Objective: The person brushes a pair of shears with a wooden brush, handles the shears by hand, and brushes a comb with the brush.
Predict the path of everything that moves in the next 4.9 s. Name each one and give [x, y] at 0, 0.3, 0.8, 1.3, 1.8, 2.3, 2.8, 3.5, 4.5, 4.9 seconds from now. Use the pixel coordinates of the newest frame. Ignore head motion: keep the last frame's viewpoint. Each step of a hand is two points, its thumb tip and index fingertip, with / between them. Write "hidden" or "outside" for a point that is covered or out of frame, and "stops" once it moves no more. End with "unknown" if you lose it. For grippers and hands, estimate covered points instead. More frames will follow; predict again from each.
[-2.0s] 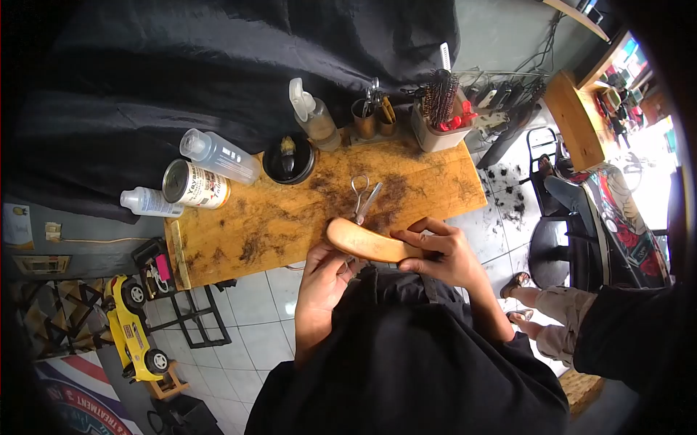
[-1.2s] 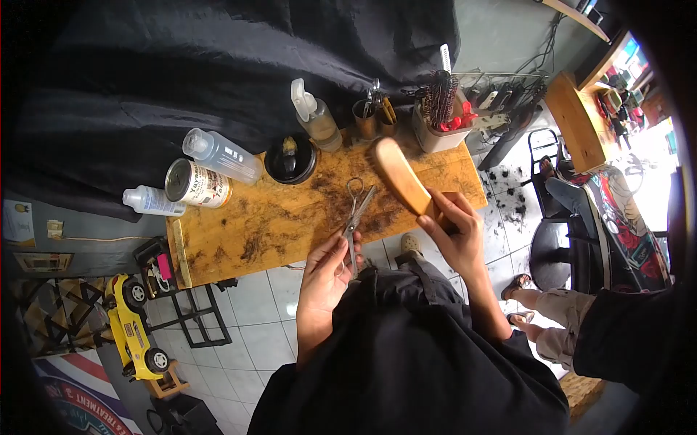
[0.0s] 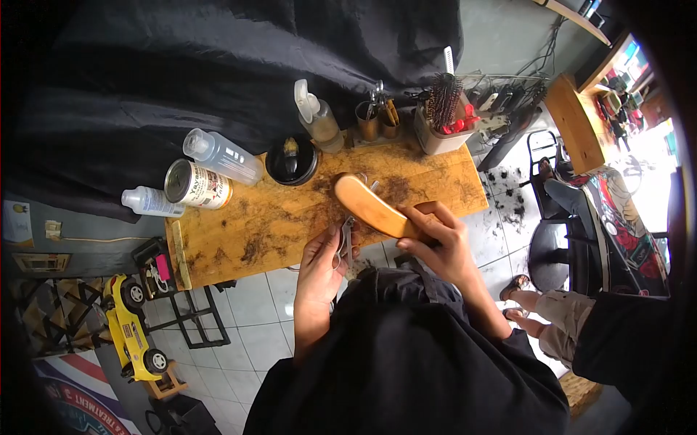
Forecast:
steel thinning shears: [347, 226] [349, 228] [348, 227] [348, 231] [330, 221] [302, 207] [312, 215] [320, 218] [337, 213] [330, 225]
wooden bristle brush: [383, 216] [383, 206] [382, 208] [382, 221] [362, 218] [355, 233] [393, 210] [363, 236] [414, 199] [420, 200]
left hand: [335, 229]/[348, 220] [336, 234]/[350, 226] [336, 237]/[348, 230] [337, 233]/[346, 221] [319, 226]/[329, 208] [321, 222]/[313, 204] [308, 216]/[310, 214] [304, 218]/[325, 207] [307, 230]/[326, 211] [294, 244]/[316, 227]
right hand: [402, 243]/[405, 207] [396, 238]/[398, 203] [398, 238]/[404, 201] [395, 254]/[394, 219] [384, 245]/[386, 211] [375, 262]/[377, 225] [403, 242]/[412, 209] [382, 263]/[385, 235] [419, 226]/[431, 228] [422, 226]/[439, 229]

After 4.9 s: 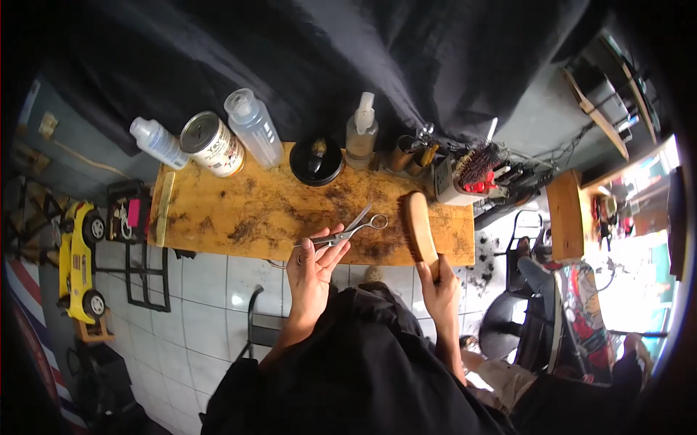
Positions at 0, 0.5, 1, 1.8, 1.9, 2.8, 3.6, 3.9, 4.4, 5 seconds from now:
steel thinning shears: [342, 235] [312, 243] [279, 245] [245, 256] [238, 260] [227, 259] [323, 263] [327, 249] [332, 269] [340, 264]
wooden bristle brush: [424, 239] [407, 234] [366, 244] [331, 242] [280, 270] [321, 249] [374, 270] [401, 261] [371, 248] [407, 225]
left hand: [302, 241]/[326, 232] [272, 253]/[298, 239] [242, 257]/[266, 240] [215, 267]/[238, 252] [212, 266]/[236, 251] [194, 258]/[217, 252] [336, 272]/[350, 266] [338, 257]/[345, 256] [339, 281]/[339, 281] [335, 272]/[346, 272]
right hand: [419, 263]/[431, 270] [404, 259]/[416, 264] [364, 274]/[379, 244] [335, 282]/[343, 248] [296, 302]/[293, 267] [313, 281]/[331, 267] [340, 294]/[348, 276] [373, 287]/[392, 264] [379, 269]/[390, 244] [408, 254]/[418, 234]

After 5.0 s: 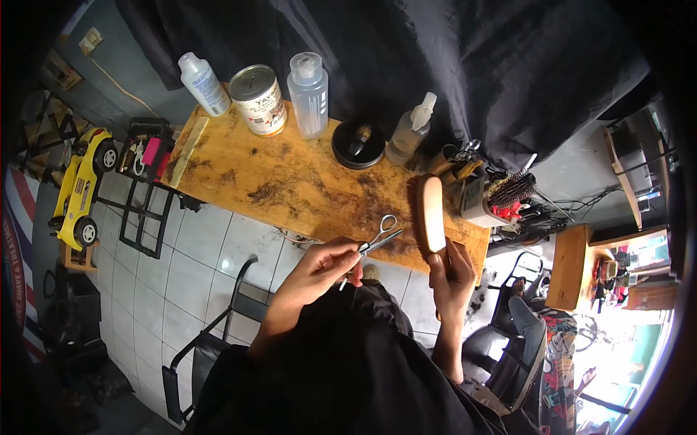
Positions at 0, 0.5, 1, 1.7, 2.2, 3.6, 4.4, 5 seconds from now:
steel thinning shears: [363, 249] [360, 239] [350, 240] [364, 232] [371, 230] [353, 231] [368, 247] [382, 240]
wooden bristle brush: [433, 228] [432, 229] [425, 228] [373, 265] [378, 263] [437, 231] [410, 262] [393, 273]
left hand: [355, 256]/[366, 259] [351, 245]/[361, 249] [343, 245]/[355, 246] [346, 252]/[357, 241] [356, 258]/[364, 236] [354, 246]/[358, 232] [367, 252]/[380, 246] [365, 238]/[376, 246]
right hand: [428, 257]/[440, 241] [422, 260]/[440, 242] [420, 257]/[438, 237] [387, 287]/[397, 259] [390, 289]/[400, 259] [434, 259]/[444, 245] [418, 285]/[428, 263] [409, 296]/[417, 270]

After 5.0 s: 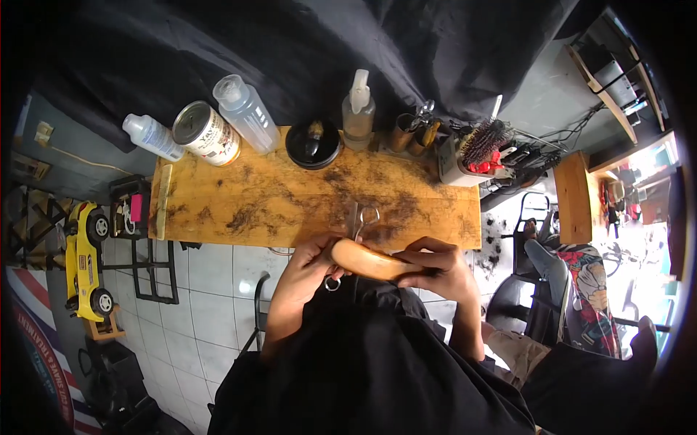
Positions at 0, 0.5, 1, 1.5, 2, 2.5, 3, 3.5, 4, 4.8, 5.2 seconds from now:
steel thinning shears: [357, 235] [353, 240] [341, 238] [349, 234] [349, 236] [351, 228] [351, 237] [300, 198] [277, 196] [306, 201] [307, 201]
wooden bristle brush: [379, 265] [377, 271] [375, 273] [387, 269] [383, 274] [386, 258] [391, 214] [366, 214] [368, 237] [349, 232] [391, 220]
left hand: [340, 239]/[354, 243] [338, 243]/[349, 244] [326, 238]/[334, 238] [333, 233]/[351, 234] [331, 228]/[351, 228] [333, 232]/[348, 224] [340, 231]/[354, 222] [294, 202]/[299, 196] [269, 201]/[269, 190] [309, 208]/[305, 196] [301, 205]/[296, 196]
right hand: [402, 284]/[402, 255] [403, 288]/[403, 258] [403, 293]/[401, 262] [413, 294]/[412, 262] [413, 294]/[411, 264] [414, 277]/[415, 244] [403, 246]/[417, 216] [377, 251]/[388, 219] [379, 267]/[388, 235] [362, 265]/[373, 231] [395, 256]/[411, 224]

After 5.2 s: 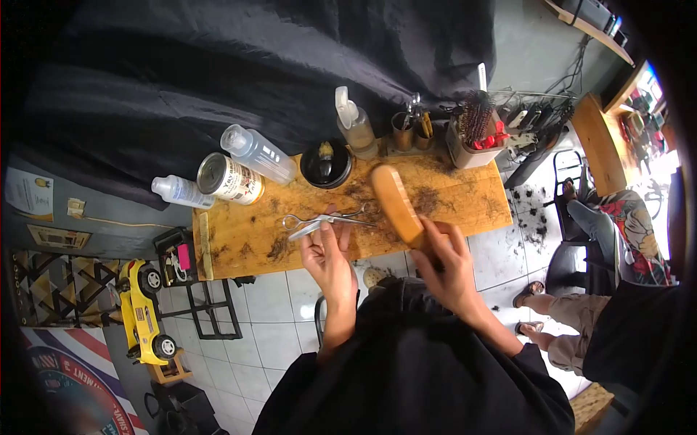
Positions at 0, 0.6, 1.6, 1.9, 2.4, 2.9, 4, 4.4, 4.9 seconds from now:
steel thinning shears: [327, 219] [335, 221] [342, 222] [342, 225] [382, 224] [398, 237] [390, 239] [388, 233] [386, 235]
wooden bristle brush: [405, 219] [411, 218] [424, 217] [393, 252] [412, 254] [411, 259] [418, 229] [433, 200] [445, 185]
left hand: [321, 224]/[317, 217] [328, 226]/[326, 214] [324, 227]/[328, 216] [347, 223]/[355, 210] [390, 253]/[388, 223] [384, 257]/[394, 237] [394, 251]/[387, 222] [391, 252]/[388, 223] [380, 248]/[384, 226]
right hand: [418, 252]/[424, 217] [422, 257]/[430, 223] [430, 250]/[437, 221] [421, 274]/[418, 246] [439, 271]/[433, 242] [442, 278]/[434, 245] [439, 255]/[440, 224] [445, 228]/[454, 199] [455, 216]/[466, 188]

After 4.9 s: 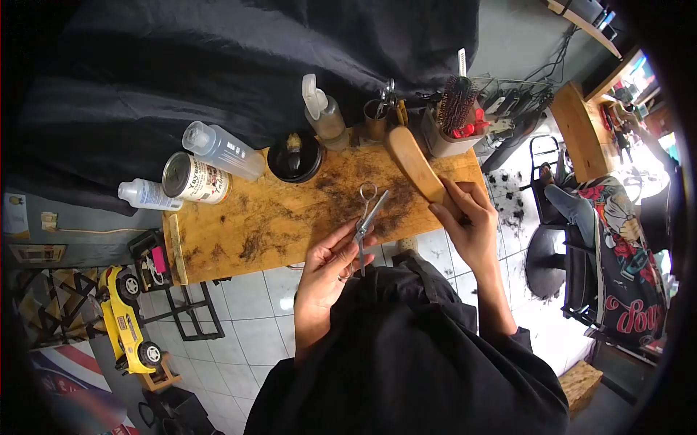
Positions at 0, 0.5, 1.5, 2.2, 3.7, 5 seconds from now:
steel thinning shears: [360, 231] [313, 209] [367, 208] [399, 207] [255, 241] [249, 270]
wooden bristle brush: [423, 176] [380, 272] [430, 186] stops
left hand: [356, 245]/[358, 221] [309, 223]/[309, 195] [367, 216]/[360, 198] [392, 213]/[395, 197] [170, 244]/[209, 199] [221, 190]/[279, 182]
right hand: [434, 209]/[445, 180] [411, 286]/[401, 259] [458, 220]/[439, 195] [422, 235]/[418, 183] [275, 255]/[262, 230] [266, 323]/[246, 300]

